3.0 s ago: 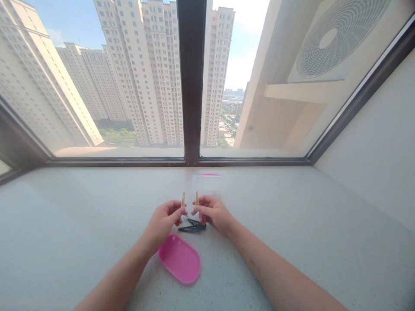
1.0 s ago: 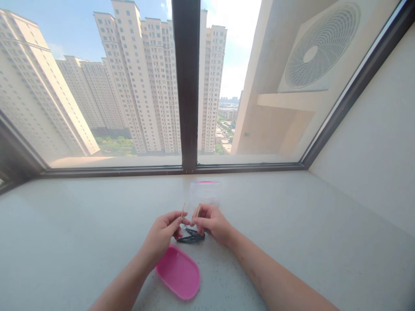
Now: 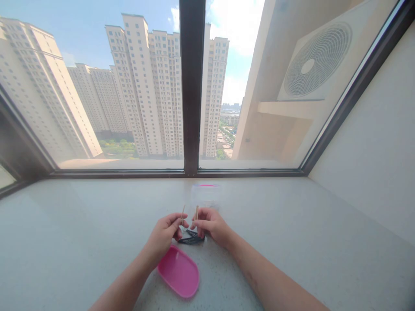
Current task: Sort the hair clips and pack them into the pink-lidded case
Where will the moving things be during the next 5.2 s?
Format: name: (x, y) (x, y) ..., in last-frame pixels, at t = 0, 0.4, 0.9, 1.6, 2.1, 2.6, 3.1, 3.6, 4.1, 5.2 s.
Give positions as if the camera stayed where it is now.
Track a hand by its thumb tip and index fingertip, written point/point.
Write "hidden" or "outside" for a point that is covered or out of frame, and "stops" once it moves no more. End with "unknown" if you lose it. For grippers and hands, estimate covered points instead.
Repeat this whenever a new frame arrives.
left hand: (185, 218)/(189, 217) (186, 218)/(189, 217) (188, 219)/(188, 220) (187, 219)/(185, 221) (190, 221)/(187, 223) (187, 218)/(186, 218) (190, 221)/(189, 223) (187, 220)/(188, 220) (185, 219)/(186, 219) (187, 224)/(179, 224)

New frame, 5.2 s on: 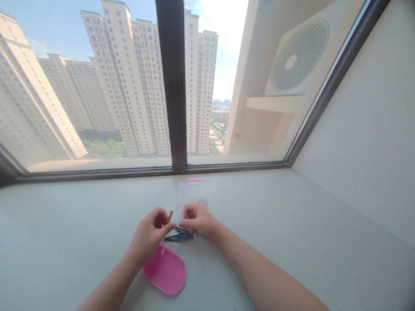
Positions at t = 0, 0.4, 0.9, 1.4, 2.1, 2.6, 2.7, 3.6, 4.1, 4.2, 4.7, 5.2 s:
left hand: (175, 223)/(167, 223) (177, 224)/(167, 225) (177, 223)/(164, 227) (178, 223)/(167, 227) (174, 215)/(169, 225) (170, 212)/(171, 218) (171, 213)/(172, 217) (169, 213)/(173, 217) (170, 215)/(174, 214) stops
right hand: (179, 225)/(185, 221) (180, 224)/(186, 218) (180, 225)/(185, 218) (180, 222)/(185, 217) (183, 214)/(187, 218) (184, 210)/(186, 218) (185, 210)/(185, 217) (182, 218)/(185, 216) (181, 222)/(181, 217) (181, 223)/(183, 217) (182, 219)/(181, 216) (187, 212)/(180, 211)

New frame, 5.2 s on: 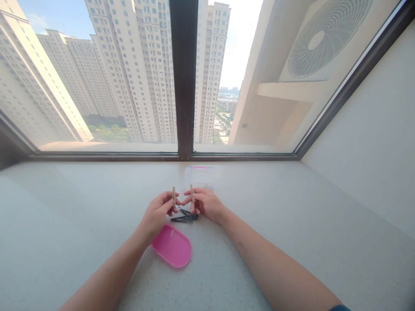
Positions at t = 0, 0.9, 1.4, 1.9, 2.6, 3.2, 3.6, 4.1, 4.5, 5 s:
right hand: (192, 196)/(185, 195) (190, 196)/(188, 198) (191, 201)/(188, 197) (190, 197)/(185, 195) (187, 203)/(186, 199) stops

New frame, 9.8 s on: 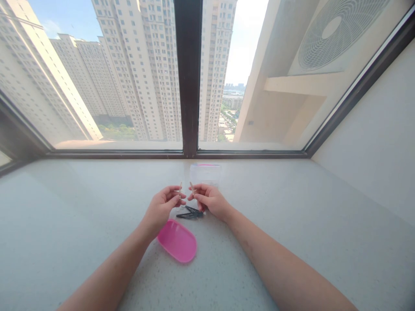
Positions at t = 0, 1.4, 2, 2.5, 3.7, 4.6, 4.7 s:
left hand: (183, 194)/(182, 189) (186, 199)/(183, 197) (186, 199)/(182, 196) (186, 198)/(183, 198) (183, 194)/(185, 196) (183, 194)/(183, 187) (183, 194)/(183, 187)
right hand: (194, 195)/(189, 190) (190, 205)/(192, 197) (190, 207)/(193, 198) (190, 206)/(193, 198) (191, 205)/(194, 200) (195, 195)/(191, 187) (195, 195)/(190, 187)

